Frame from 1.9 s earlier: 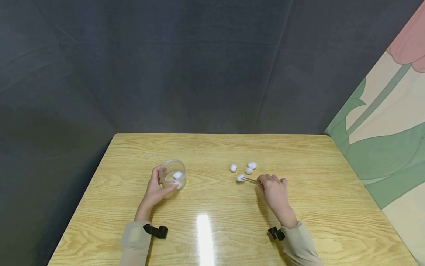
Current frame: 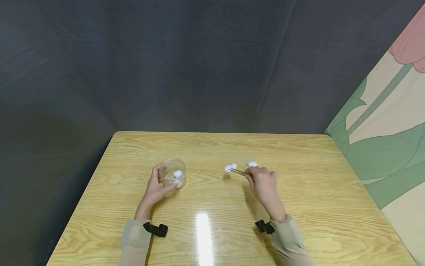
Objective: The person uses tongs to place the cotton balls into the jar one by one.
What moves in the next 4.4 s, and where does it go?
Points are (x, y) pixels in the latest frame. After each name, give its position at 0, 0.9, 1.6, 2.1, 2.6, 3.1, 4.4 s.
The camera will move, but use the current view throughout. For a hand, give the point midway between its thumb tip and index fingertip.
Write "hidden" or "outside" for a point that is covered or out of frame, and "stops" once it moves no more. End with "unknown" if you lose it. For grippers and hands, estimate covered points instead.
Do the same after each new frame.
metal tweezers: (242, 173) (235, 169) (228, 167) (223, 165) (218, 165) (212, 165) (196, 166)
white cotton ball: (228, 168) (222, 165) (214, 162) (209, 161) (204, 161) (197, 161) (181, 162)
right hand: (250, 175) (243, 172) (237, 169) (231, 167) (226, 167) (220, 167) (205, 168)

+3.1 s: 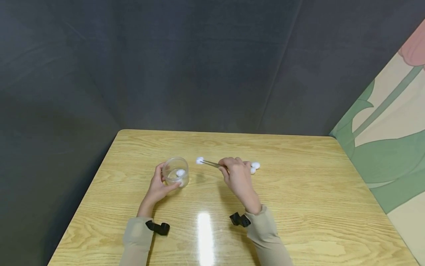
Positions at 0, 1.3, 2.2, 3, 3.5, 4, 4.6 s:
metal tweezers: (214, 165) (199, 165) (192, 168) (192, 170) (199, 168) (203, 166) (209, 165)
white cotton ball: (200, 160) (184, 162) (177, 166) (176, 176) stops
right hand: (222, 167) (207, 168) (201, 171) (201, 171) (207, 170) (212, 169) (218, 168)

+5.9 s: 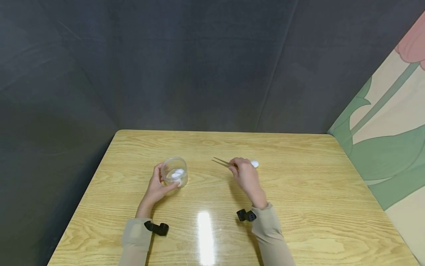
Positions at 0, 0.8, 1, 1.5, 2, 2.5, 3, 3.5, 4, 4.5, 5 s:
metal tweezers: (224, 163) (232, 162) (234, 163) (239, 166) (243, 168) (244, 170) (244, 172) (245, 170) (244, 167) (242, 165) (238, 165)
white cotton ball: (235, 167) (235, 167) (235, 167) (235, 167) (235, 167) (235, 167) (235, 167) (235, 166) (233, 162) (231, 160) (226, 160)
right hand: (234, 166) (241, 166) (243, 166) (248, 169) (251, 172) (252, 174) (252, 175) (254, 173) (252, 170) (250, 169) (246, 168)

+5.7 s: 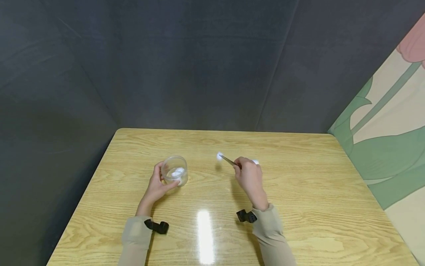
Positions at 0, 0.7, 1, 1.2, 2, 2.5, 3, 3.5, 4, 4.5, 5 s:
metal tweezers: (230, 162) (223, 162) (219, 162) (217, 162) (206, 163) (197, 165) (193, 167) (192, 167) (196, 166) (201, 165) (209, 164)
white cotton ball: (220, 156) (211, 155) (207, 156) (205, 156) (193, 158) (185, 160) (181, 164) (178, 170) stops
right hand: (239, 165) (231, 164) (227, 164) (225, 164) (214, 165) (206, 167) (202, 169) (202, 170) (206, 169) (212, 168) (218, 168)

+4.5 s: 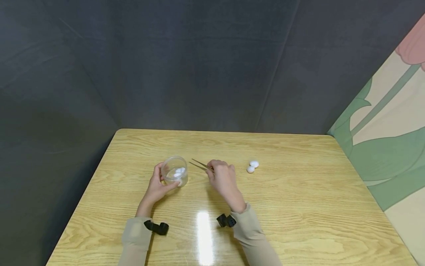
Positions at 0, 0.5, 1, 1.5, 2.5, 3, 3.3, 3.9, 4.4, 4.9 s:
metal tweezers: (201, 166) (209, 165) (214, 165) (220, 166) (232, 167) (238, 167) (241, 169) (253, 172) (262, 174) (262, 175)
right hand: (212, 169) (218, 168) (224, 169) (230, 170) (242, 170) (248, 172) (251, 173) (263, 177) (273, 181) (271, 182)

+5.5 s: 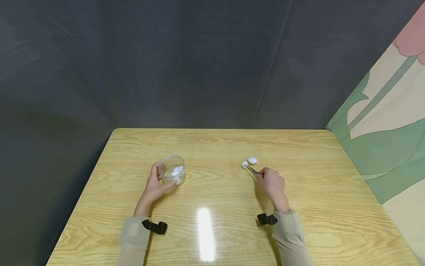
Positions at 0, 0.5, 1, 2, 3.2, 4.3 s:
metal tweezers: (254, 171) (253, 171) (252, 168) (237, 163) (219, 162) (200, 166)
white cotton ball: (245, 166) (243, 165) (242, 161) (226, 155) (206, 153) (186, 159)
right hand: (263, 176) (262, 176) (261, 172) (247, 168) (228, 166) (209, 169)

